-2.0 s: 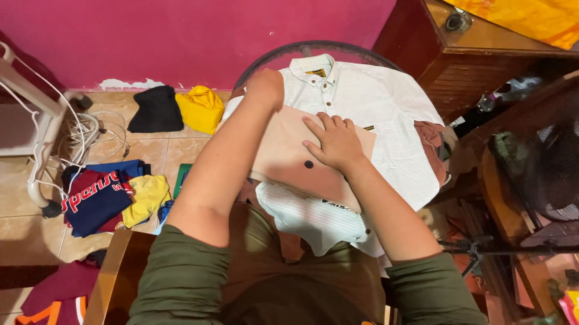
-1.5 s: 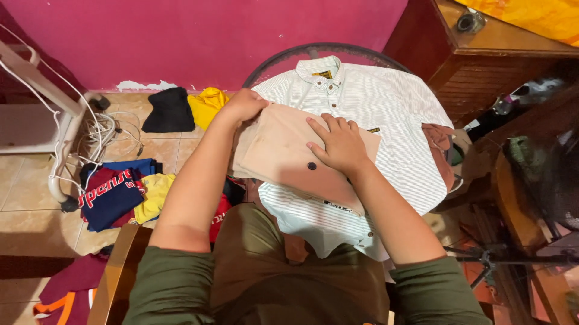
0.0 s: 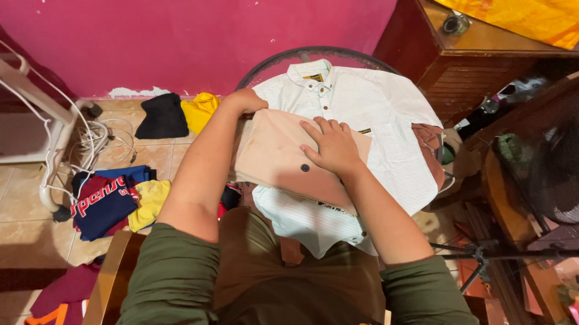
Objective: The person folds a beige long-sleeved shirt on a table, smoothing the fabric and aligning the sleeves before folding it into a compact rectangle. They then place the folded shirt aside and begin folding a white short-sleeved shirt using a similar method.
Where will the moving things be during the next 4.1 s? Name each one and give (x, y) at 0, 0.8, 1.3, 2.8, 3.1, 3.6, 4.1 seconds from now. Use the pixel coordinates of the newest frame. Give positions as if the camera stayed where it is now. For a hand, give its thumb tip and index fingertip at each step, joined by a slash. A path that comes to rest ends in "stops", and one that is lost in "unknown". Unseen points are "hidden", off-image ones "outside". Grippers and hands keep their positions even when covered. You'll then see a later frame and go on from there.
beige long-sleeved shirt: (299, 156) (300, 153) (299, 157) (298, 182) (290, 208) (282, 213) (258, 172)
left hand: (274, 114)/(256, 106) (265, 96)/(262, 95) (270, 107)/(273, 107) (294, 243)/(288, 206) (266, 249)/(271, 221) (260, 255)/(259, 230) (232, 169)/(240, 186)
right hand: (303, 148)/(302, 125) (305, 146)/(306, 121) (305, 147)/(307, 123) (360, 177)/(357, 155) (355, 249)/(349, 192) (324, 213)/(316, 205) (285, 166)/(292, 167)

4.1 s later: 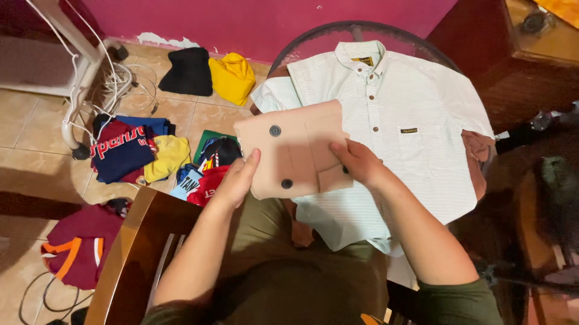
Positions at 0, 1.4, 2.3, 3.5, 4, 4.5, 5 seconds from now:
beige long-sleeved shirt: (294, 150) (285, 151) (309, 162) (397, 233) (360, 229) (358, 209) (346, 185)
left hand: (270, 143)/(271, 161) (258, 151)/(265, 150) (283, 200)/(270, 190) (334, 252)/(313, 199) (317, 247)/(325, 215) (323, 224)/(316, 183) (299, 190)/(295, 172)
right hand: (324, 149)/(328, 151) (314, 128)/(314, 110) (315, 200)/(314, 182) (411, 262)/(418, 253) (366, 270)/(377, 254) (409, 267)/(451, 230) (392, 209)/(408, 193)

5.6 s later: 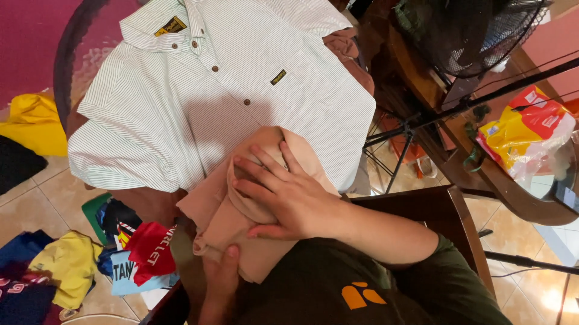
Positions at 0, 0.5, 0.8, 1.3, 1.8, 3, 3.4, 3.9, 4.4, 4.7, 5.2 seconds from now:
beige long-sleeved shirt: (253, 200) (250, 199) (244, 212) (235, 240) (58, 257) (116, 267) (114, 269) (121, 265) stops
white striped short-sleeved shirt: (235, 95) (235, 95) (235, 95) (235, 95) (235, 95) (235, 95) (235, 95) (235, 95) (235, 95) (254, 116) (250, 116)
left hand: (232, 246)/(210, 221) (234, 243)/(237, 227) (242, 277)/(213, 218) (231, 264)/(209, 236) (86, 262)/(88, 258) (127, 258)/(143, 254) (132, 243)/(140, 242) (121, 230)/(95, 229) (210, 51)/(201, 49) (203, 44)/(195, 44) (192, 41)/(193, 41)
right hand: (248, 235)/(237, 185) (239, 230)/(229, 181) (240, 235)/(226, 184) (254, 241)/(227, 196) (266, 164)/(260, 143) (266, 162)/(261, 143) (266, 160)/(261, 141) (291, 113)/(284, 99) (272, 131)/(269, 123) (268, 145)/(269, 129) (253, 51)/(253, 41)

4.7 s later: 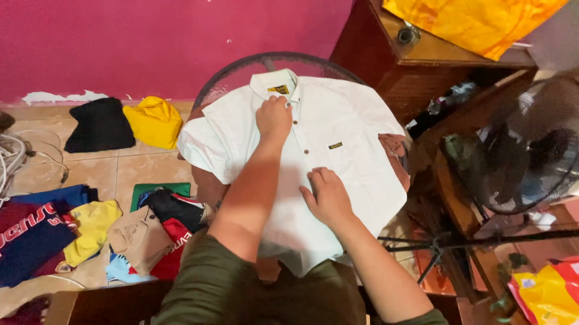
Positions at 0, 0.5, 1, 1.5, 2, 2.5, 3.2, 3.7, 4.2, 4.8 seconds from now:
left hand: (289, 105)/(283, 104) (283, 101)/(283, 102) (191, 119)/(182, 116) (155, 132)/(147, 138) (284, 192)/(278, 163) (270, 195)/(256, 172) (281, 204)/(273, 182) (262, 186)/(244, 156) (238, 119)/(227, 101) (244, 82)/(241, 73)
right hand: (302, 187)/(308, 176) (321, 121)/(323, 115) (332, 122)/(349, 108) (334, 122)/(350, 109) (336, 154)/(333, 134) (356, 169)/(362, 153) (362, 183)/(375, 164) (345, 160)/(357, 143) (305, 127)/(309, 108) (298, 80)/(301, 74)

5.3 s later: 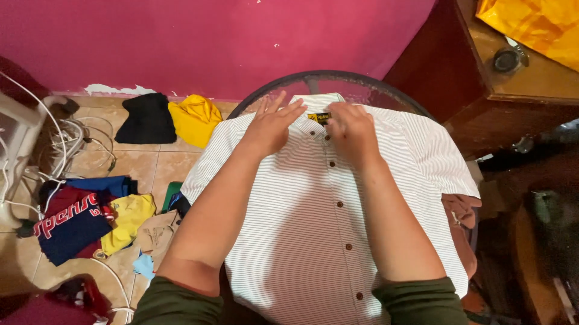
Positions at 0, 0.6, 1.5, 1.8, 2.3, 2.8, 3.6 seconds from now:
left hand: (281, 127)/(302, 107) (295, 109)/(306, 108) (302, 104)/(305, 100) (343, 133)/(330, 135) (328, 137)/(323, 137) (312, 114)/(314, 109) (283, 89)/(279, 83)
right hand: (330, 123)/(330, 107) (319, 135)/(320, 132) (346, 117)/(340, 112) (362, 120)/(356, 109) (340, 130)/(335, 115) (379, 124)/(383, 114) (340, 122)/(335, 122)

